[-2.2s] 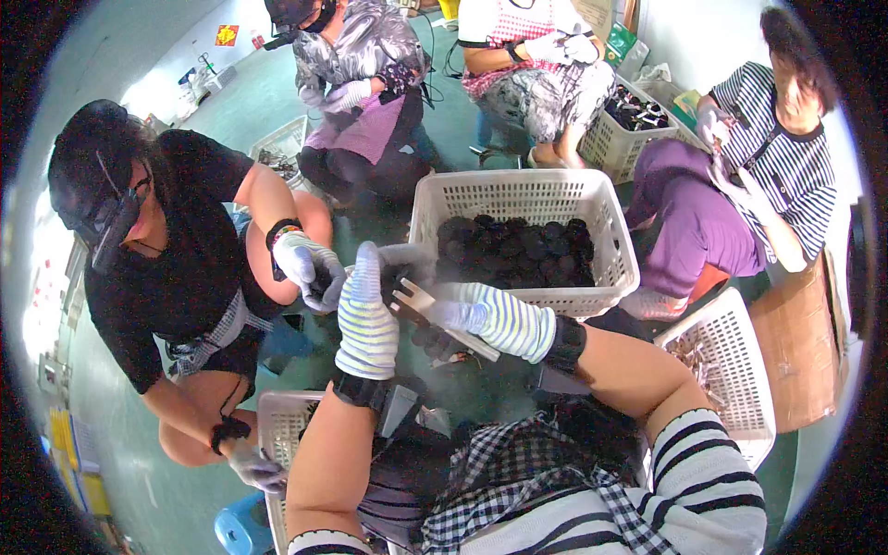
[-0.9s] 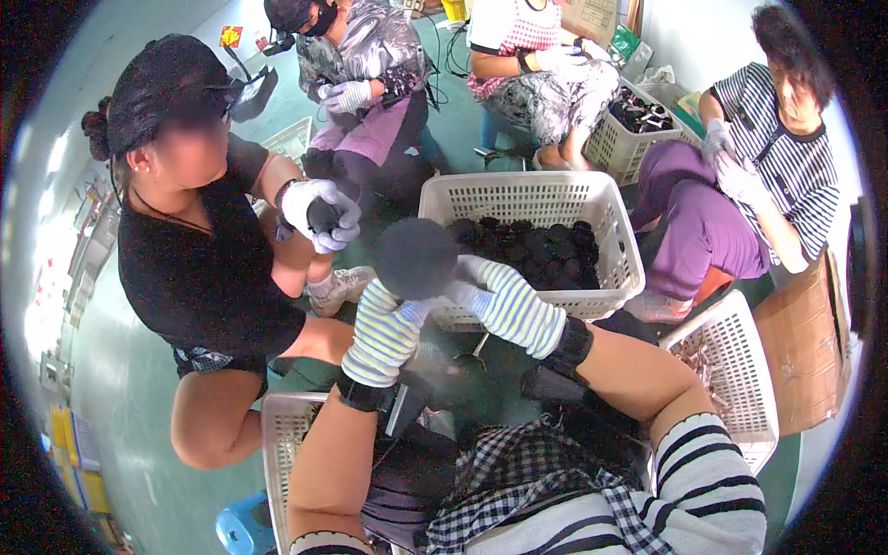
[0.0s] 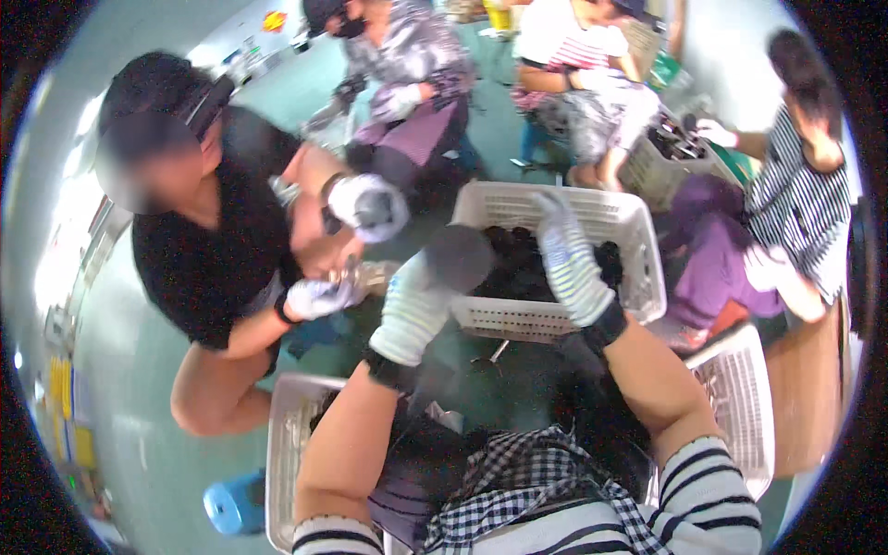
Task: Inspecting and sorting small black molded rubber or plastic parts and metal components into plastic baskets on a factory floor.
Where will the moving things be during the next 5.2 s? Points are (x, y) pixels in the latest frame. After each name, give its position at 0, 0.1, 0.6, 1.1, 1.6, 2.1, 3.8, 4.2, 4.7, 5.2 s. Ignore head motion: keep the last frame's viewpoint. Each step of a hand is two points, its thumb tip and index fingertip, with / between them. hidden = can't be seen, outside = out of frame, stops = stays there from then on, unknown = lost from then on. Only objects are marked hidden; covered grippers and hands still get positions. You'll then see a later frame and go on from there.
black round plastic cap: (457, 258) (462, 231) (397, 157) (288, 495) hidden hidden hidden hidden hidden hidden
forked metal bracket with tube: (418, 236) (407, 225) (362, 181) (268, 500) hidden hidden hidden hidden hidden hidden
left hand: (461, 269)/(467, 241) (460, 263)/(459, 233) (369, 226)/(349, 216) (277, 487)/(267, 479) (342, 512)/(340, 503) (328, 501)/(326, 486) (366, 529)/(364, 522) (352, 528)/(352, 520) (270, 452)/(261, 426) (457, 252)/(464, 232)
right hand: (545, 225)/(540, 197) (560, 208)/(546, 204) (564, 223)/(554, 209) (572, 233)/(557, 213) (513, 262)/(511, 243) (508, 281)/(505, 262) (505, 317)/(495, 294) (506, 319)/(500, 289) (511, 285)/(511, 254) (527, 285)/(530, 260)

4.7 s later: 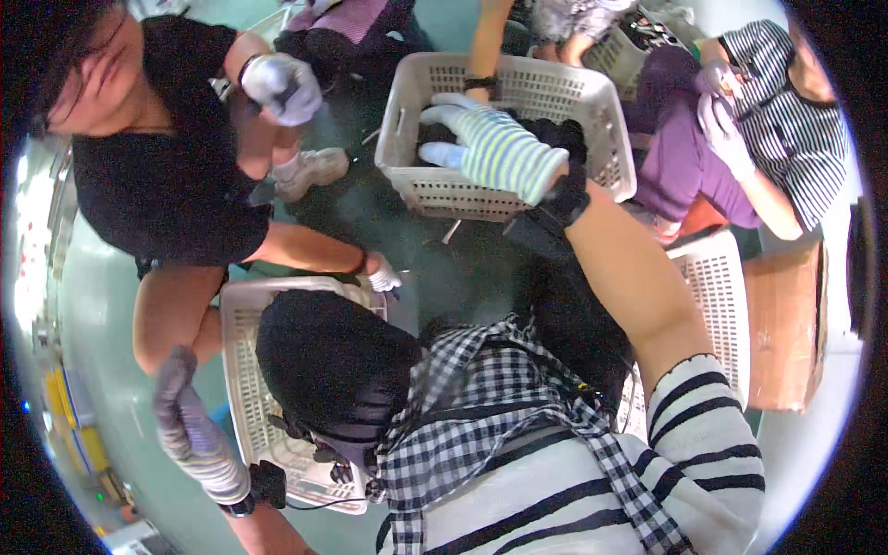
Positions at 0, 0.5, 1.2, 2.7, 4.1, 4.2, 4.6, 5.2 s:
left hand: (188, 394)/(176, 367) (333, 110)/(347, 87) (376, 128)/(384, 115) (340, 132)/(354, 118) (386, 151)/(392, 141) (384, 155)/(389, 144) (394, 143)/(399, 122) (294, 96)/(318, 77)
right hand: (429, 153)/(429, 118) (451, 153)/(456, 126) (433, 282)/(420, 252) (440, 209)/(434, 189) (547, 227)/(542, 223) (550, 225)/(546, 222) (523, 135)/(512, 120) (376, 147)/(354, 107)

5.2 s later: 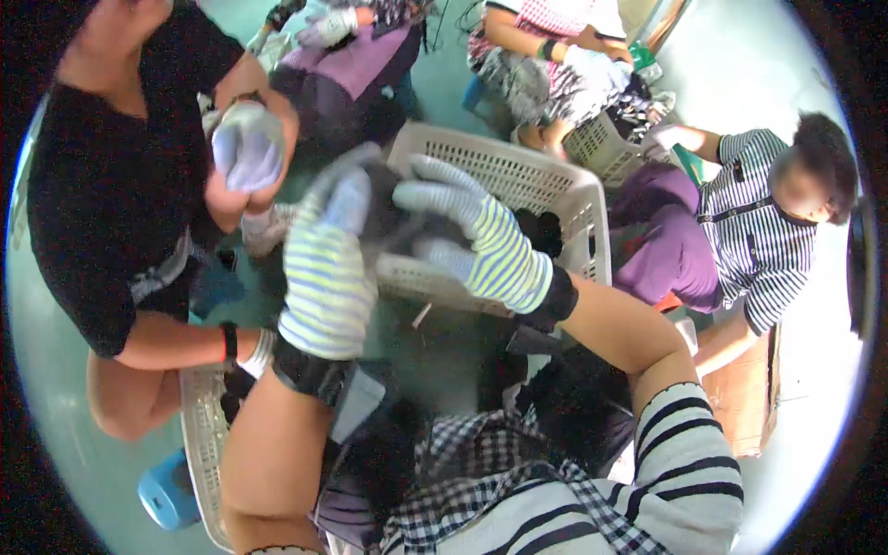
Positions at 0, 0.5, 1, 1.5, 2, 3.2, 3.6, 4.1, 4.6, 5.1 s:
black round plastic cap: (384, 201) (304, 195) (297, 200) hidden hidden hidden hidden hidden hidden hidden
left hand: (356, 176)/(378, 154) (318, 196)/(333, 149) (306, 190)/(326, 156) (266, 250)/(274, 241) (272, 272)/(278, 264) (327, 155)/(321, 131) (327, 139)/(323, 116) (307, 126)/(305, 101) (295, 129)/(296, 102) (278, 140)/(284, 112)
right hand: (427, 254)/(411, 203) (637, 309)/(637, 278) (625, 455)/(644, 441) (598, 447)/(613, 413) (600, 429)/(627, 409) (611, 440)/(614, 429) (595, 444)/(613, 425) (585, 452)/(606, 427) (592, 454)/(604, 437) (604, 451)/(619, 435)

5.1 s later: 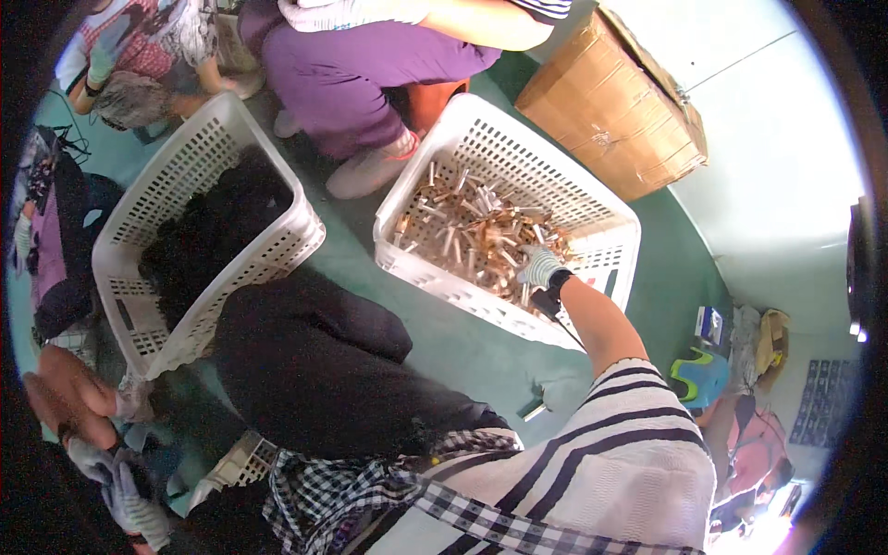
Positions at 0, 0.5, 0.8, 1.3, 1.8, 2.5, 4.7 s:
handful of metal brackets: (524, 255) (554, 188) (495, 143) (211, 390) (235, 390) stops
left hand: (68, 407)/(54, 389) (138, 480)/(118, 464) (151, 506)/(129, 490) (122, 518)/(112, 503) (118, 486)/(111, 473) (85, 446)/(70, 428) (138, 500)/(136, 484)
right hand: (516, 281)/(521, 249) (542, 211)/(543, 187) (448, 222)/(440, 142) (192, 424)/(176, 404) (197, 403)/(174, 389) (502, 232)/(510, 201) (553, 162)/(515, 108)

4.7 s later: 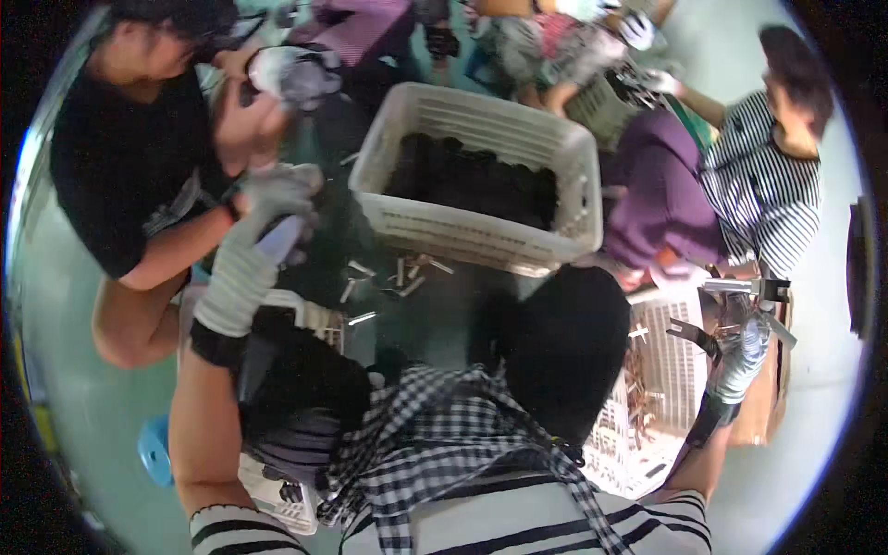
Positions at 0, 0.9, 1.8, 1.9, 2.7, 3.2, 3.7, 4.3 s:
black round plastic cap: hidden hidden hidden hidden hidden (318, 152) (361, 138) (315, 131)
handful of metal brackets: (735, 308) (366, 255) (377, 268) stops
forked metal bracket with tube: hidden hidden (338, 197) (345, 201) (340, 195) (383, 125) (389, 148) (371, 174)
left hand: (285, 223)/(298, 216) (285, 212)/(298, 204) (294, 215)/(306, 206) (300, 218)/(310, 208) (296, 218)/(307, 210) (314, 133)/(316, 119) (352, 110)/(371, 112) (274, 99)/(328, 95)
right hand: (744, 320)/(740, 290) (359, 219)/(357, 209) (350, 211)/(348, 206) (351, 213)/(349, 210) (368, 184)/(373, 179) (419, 127)/(418, 127) (392, 161)/(394, 99) (376, 178)/(356, 168)

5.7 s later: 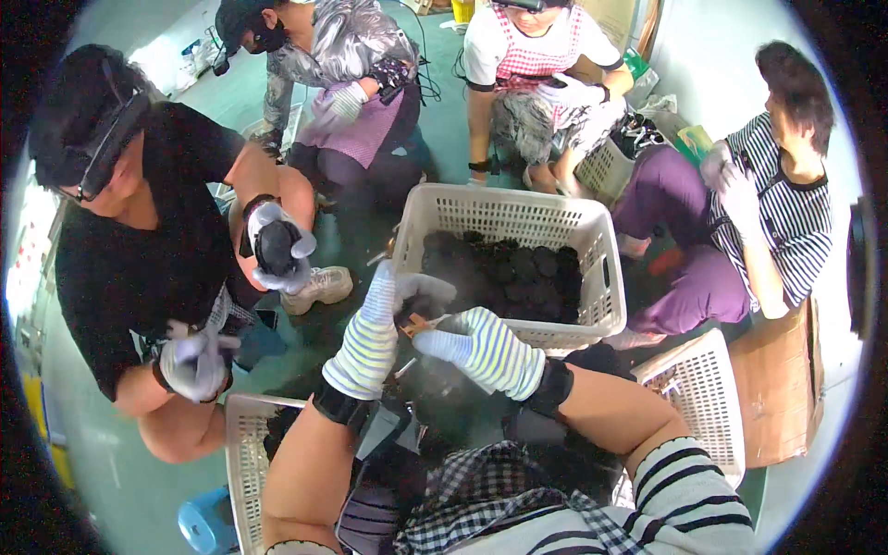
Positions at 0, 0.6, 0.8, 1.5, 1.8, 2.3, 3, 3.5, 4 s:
black round plastic cap: (422, 307) (424, 283) (410, 285) (479, 234) (440, 263) hidden hidden (281, 502) hidden
forked metal bracket with tube: (420, 327) (447, 315) (449, 295) (457, 282) (432, 324) hidden hidden (253, 488) hidden
left hand: (383, 260)/(444, 293) (396, 273)/(419, 259) (387, 270)/(408, 259) (454, 319)/(454, 291) (442, 309)/(439, 287) (450, 290)/(447, 282) (511, 303)/(503, 288) (257, 482)/(251, 466) (305, 510)/(306, 502)
right hand: (418, 339)/(420, 352) (462, 276)/(430, 318) (450, 297)/(429, 295) (448, 316)/(449, 258) (432, 355)/(430, 275) (521, 261)/(529, 202) (569, 218)/(561, 205) (538, 258)/(529, 231) (520, 270)/(517, 247)

